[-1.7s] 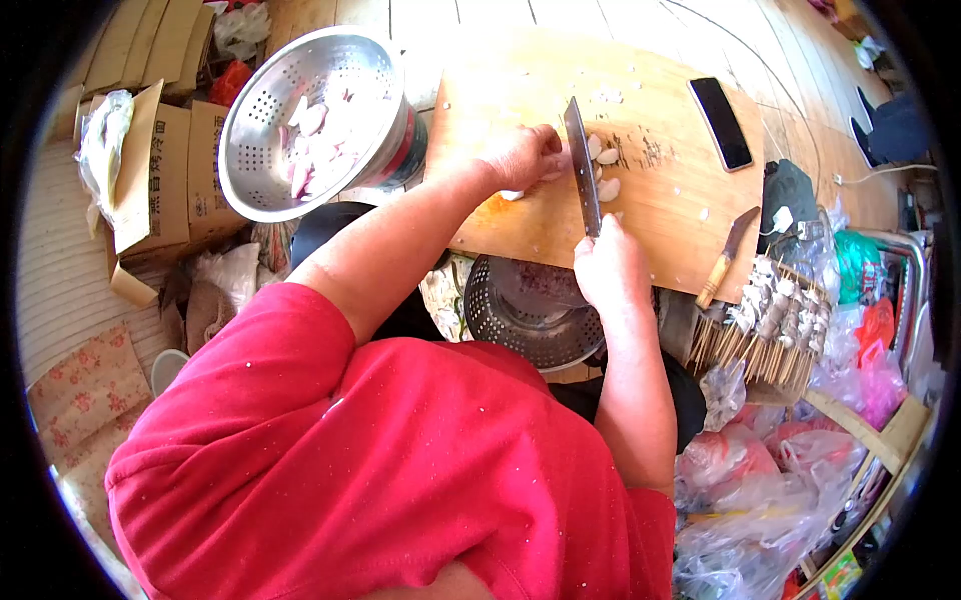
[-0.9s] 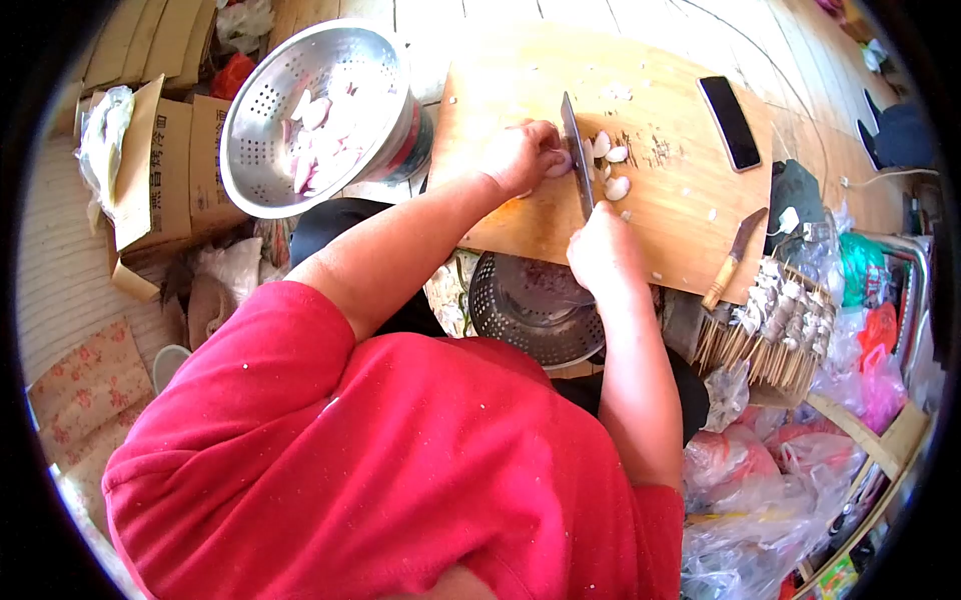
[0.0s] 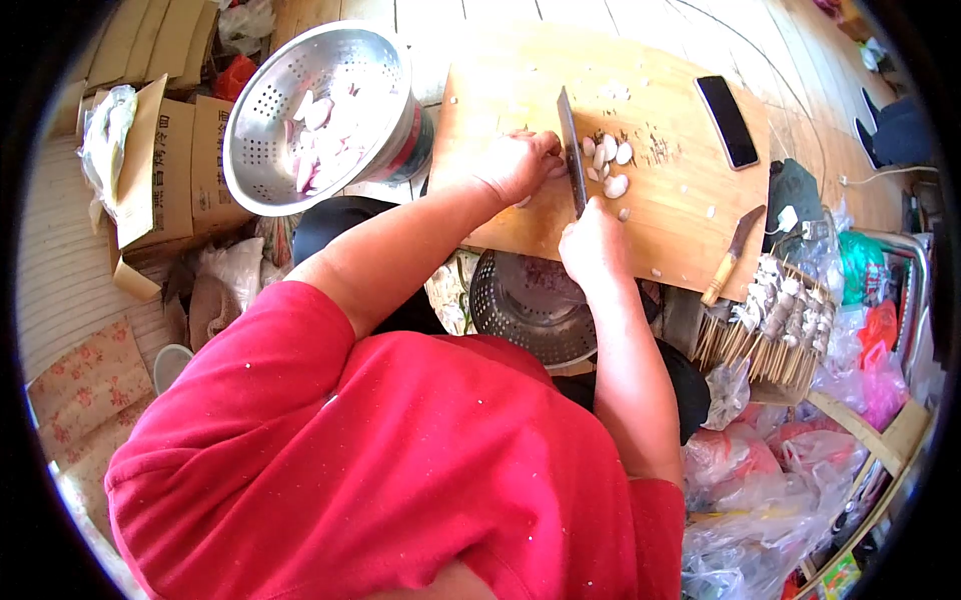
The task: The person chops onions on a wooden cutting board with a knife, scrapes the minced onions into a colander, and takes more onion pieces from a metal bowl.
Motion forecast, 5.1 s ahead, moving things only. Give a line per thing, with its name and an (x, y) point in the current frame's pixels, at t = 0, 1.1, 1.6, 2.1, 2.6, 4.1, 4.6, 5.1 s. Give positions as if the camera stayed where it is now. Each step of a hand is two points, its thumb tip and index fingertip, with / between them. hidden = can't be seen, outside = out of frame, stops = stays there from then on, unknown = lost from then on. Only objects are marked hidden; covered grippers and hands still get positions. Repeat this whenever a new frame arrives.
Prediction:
cleaver with wooden handle: (574, 160) (572, 182) (567, 178) (571, 167) (560, 174) (563, 169) (562, 172) (572, 171)
left hand: (564, 165)/(549, 155) (544, 167)/(547, 157) (545, 168)/(543, 162) (542, 169)/(541, 162) (541, 167)/(540, 160) (548, 180)/(535, 168) (546, 175)/(534, 159) (556, 160)/(544, 154)
right hand: (581, 226)/(589, 218) (580, 252)/(591, 245) (577, 247)/(589, 238) (570, 228)/(581, 220) (565, 235)/(580, 227) (581, 235)/(588, 226) (578, 244)/(590, 231) (584, 237)/(596, 229)

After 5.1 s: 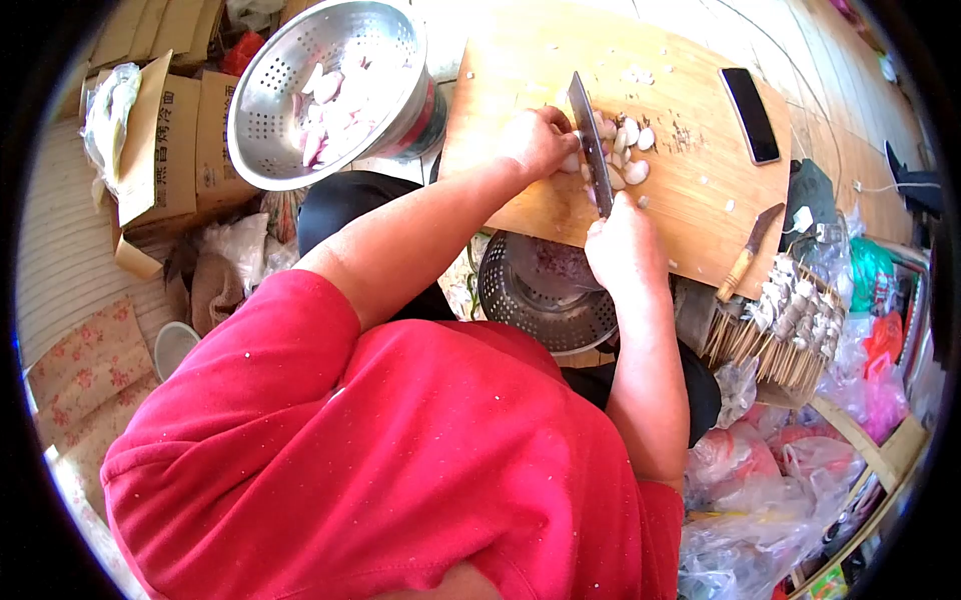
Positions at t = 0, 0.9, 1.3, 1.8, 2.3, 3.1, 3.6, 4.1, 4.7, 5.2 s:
cleaver with wooden handle: (593, 153) (586, 163) (590, 147) (573, 146) (574, 156) (565, 147) (563, 153) (555, 158) (601, 161) (600, 160)
handful of red onion pieces: hidden hidden hidden hidden hidden hidden hidden hidden (362, 88) (384, 81)
left hand: (576, 142)/(564, 135) (570, 145)/(556, 141) (566, 143)/(557, 141) (567, 142)/(558, 143) (561, 147)/(552, 146) (555, 149)/(547, 149) (549, 155)/(541, 150) (489, 39)/(485, 34) (362, 66)/(327, 67) (390, 98)/(388, 75)
right hand: (604, 223)/(615, 215) (593, 238)/(605, 229) (587, 211)/(599, 205) (588, 213)/(595, 204) (590, 227)/(599, 218) (578, 214)/(590, 204) (571, 219)/(587, 211) (565, 217)/(561, 209) (599, 222)/(598, 211) (597, 225)/(599, 208)

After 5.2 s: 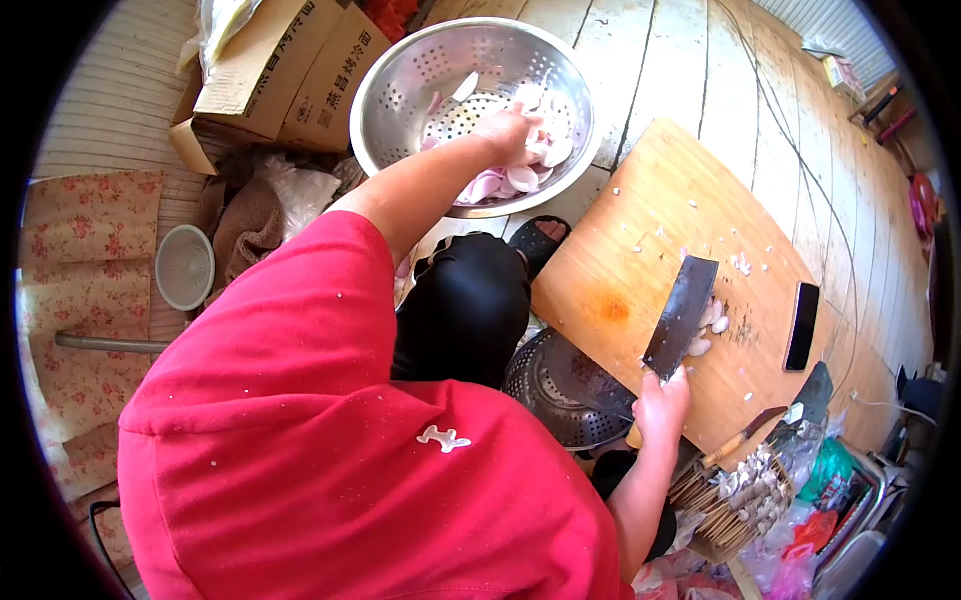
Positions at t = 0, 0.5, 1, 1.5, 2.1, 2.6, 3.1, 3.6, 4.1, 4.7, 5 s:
cleaver with wooden handle: (679, 324) (677, 326) (697, 341) (700, 341) (698, 340) (697, 340) (701, 342) (702, 343) (698, 329) stops
handful of red onion pieces: (532, 138) (487, 88) (713, 283) (682, 299) (678, 308) (680, 299) stops
left hand: (531, 160)/(538, 135) (505, 102)/(504, 89) (719, 316)/(725, 297) (689, 317)/(692, 289) (657, 346)/(692, 296) (675, 321)/(688, 290) (688, 318)/(696, 294) (684, 318)/(688, 300) stops
right hand: (650, 376)/(656, 361) (651, 375)/(654, 367) (667, 385)/(669, 379) (670, 388)/(675, 381) (666, 383)/(676, 381) (666, 390)/(674, 384) (669, 390)/(676, 388) (670, 392)/(680, 386) (667, 376)/(676, 374) stops

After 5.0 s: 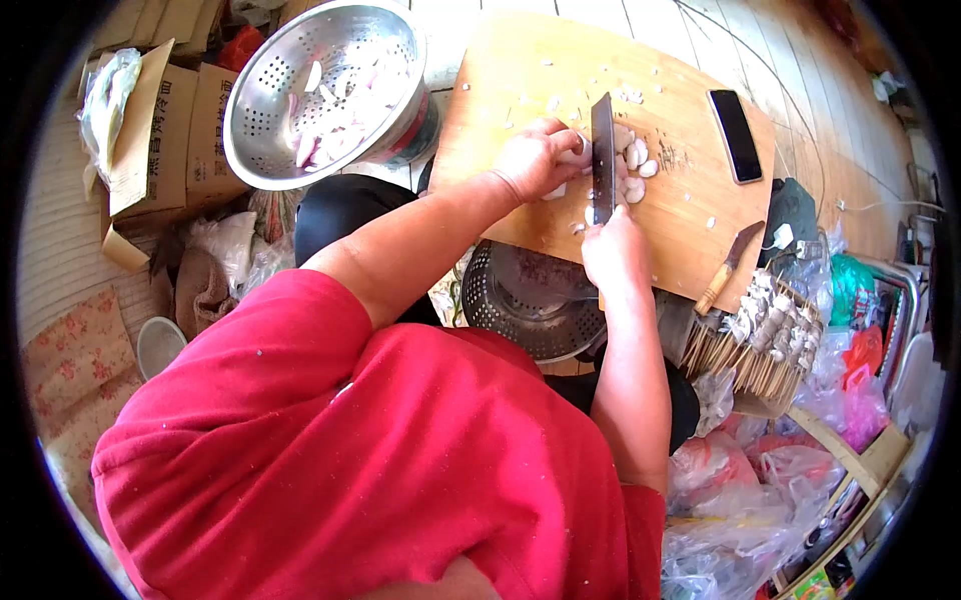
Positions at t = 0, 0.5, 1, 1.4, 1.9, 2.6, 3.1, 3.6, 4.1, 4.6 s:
cleaver with wooden handle: (604, 167) (601, 152) (591, 166) (587, 162) (576, 162) (603, 163) (599, 165) (592, 164) (581, 155) (618, 146)
left hand: (586, 170)/(575, 152) (580, 171)/(566, 150) (574, 175)/(563, 162) (566, 175)/(566, 162) (559, 172)/(554, 159) (579, 170)/(579, 151) (572, 163)/(570, 154) (568, 163)/(566, 156) (562, 166)/(558, 158) (582, 173)/(578, 160)
right hand: (594, 228)/(608, 221) (591, 225)/(603, 225) (594, 226)/(604, 222) (590, 223)/(599, 222) (583, 222)/(590, 218) (597, 221)/(609, 221) (593, 219)/(605, 222) (589, 223)/(602, 224) (583, 222)/(593, 222) (607, 211)/(618, 213)

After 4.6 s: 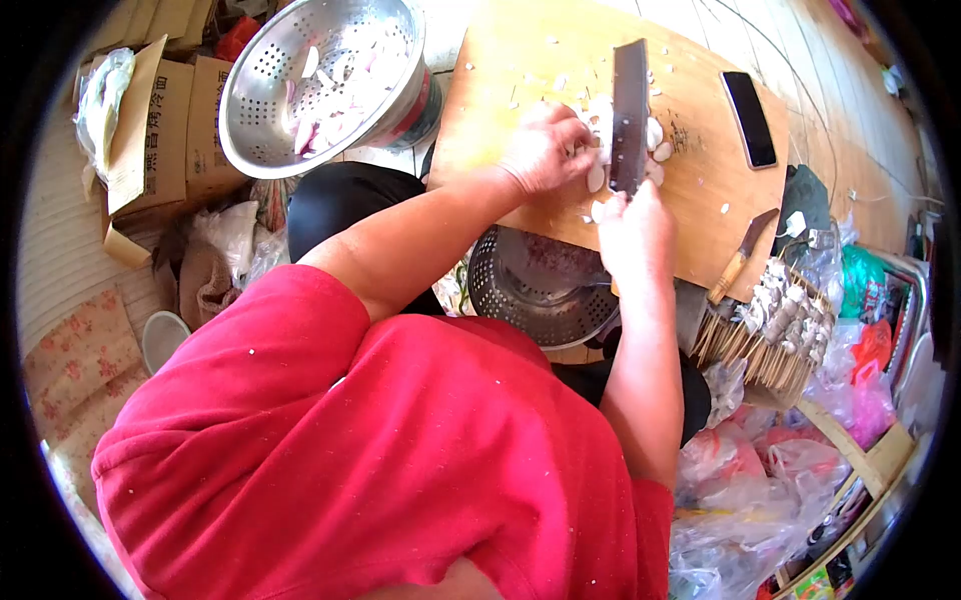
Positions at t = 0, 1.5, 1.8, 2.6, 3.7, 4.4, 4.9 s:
cleaver with wooden handle: (629, 126) (654, 127) (622, 134) (599, 131) (583, 124) (575, 124) (565, 135)
handful of red onion pieces: (589, 138) (572, 121) (570, 126) (575, 118) (565, 121) (556, 122) (547, 118)
left hand: (591, 154)/(586, 140) (577, 114)/(559, 106) (569, 141)/(573, 114) (569, 118)/(566, 111) (557, 120)/(548, 116) (544, 123)/(540, 119) (540, 120)/(532, 114)
right hand: (618, 194)/(630, 197) (636, 190)/(639, 190) (610, 201)/(622, 198) (594, 198)/(606, 196) (591, 202)/(598, 198) (587, 198)/(596, 194) (583, 204)/(591, 198)

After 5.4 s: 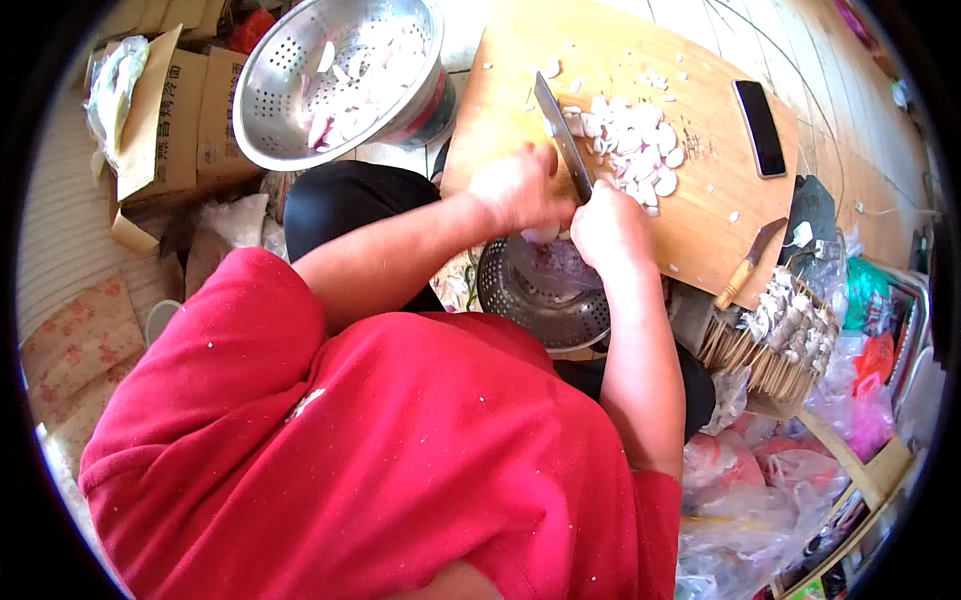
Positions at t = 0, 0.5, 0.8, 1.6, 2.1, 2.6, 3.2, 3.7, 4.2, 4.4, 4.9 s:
cleaver with wooden handle: (566, 144) (612, 142) (620, 148) (628, 133) (617, 143) (620, 132) (610, 145) (607, 143) (608, 143) (608, 148) (616, 142)
large red onion chunk: (541, 231) (571, 145) (591, 119) (597, 127) (594, 126) (593, 129) (592, 119) stops
left hand: (561, 202)/(545, 173) (581, 163)/(570, 131) (593, 138)/(583, 103) (588, 130)/(587, 108) (587, 127)/(587, 113) (583, 129)/(585, 112) (594, 121)/(584, 119) (595, 124)/(584, 119) (597, 126)/(585, 122) (597, 130)/(585, 124) (589, 124)/(580, 122)
right hand: (591, 207)/(598, 199) (615, 205)/(628, 205) (617, 200)/(626, 206) (623, 199)/(636, 201) (616, 204)/(629, 210) (615, 199)/(628, 200) (610, 208)/(625, 205) stops

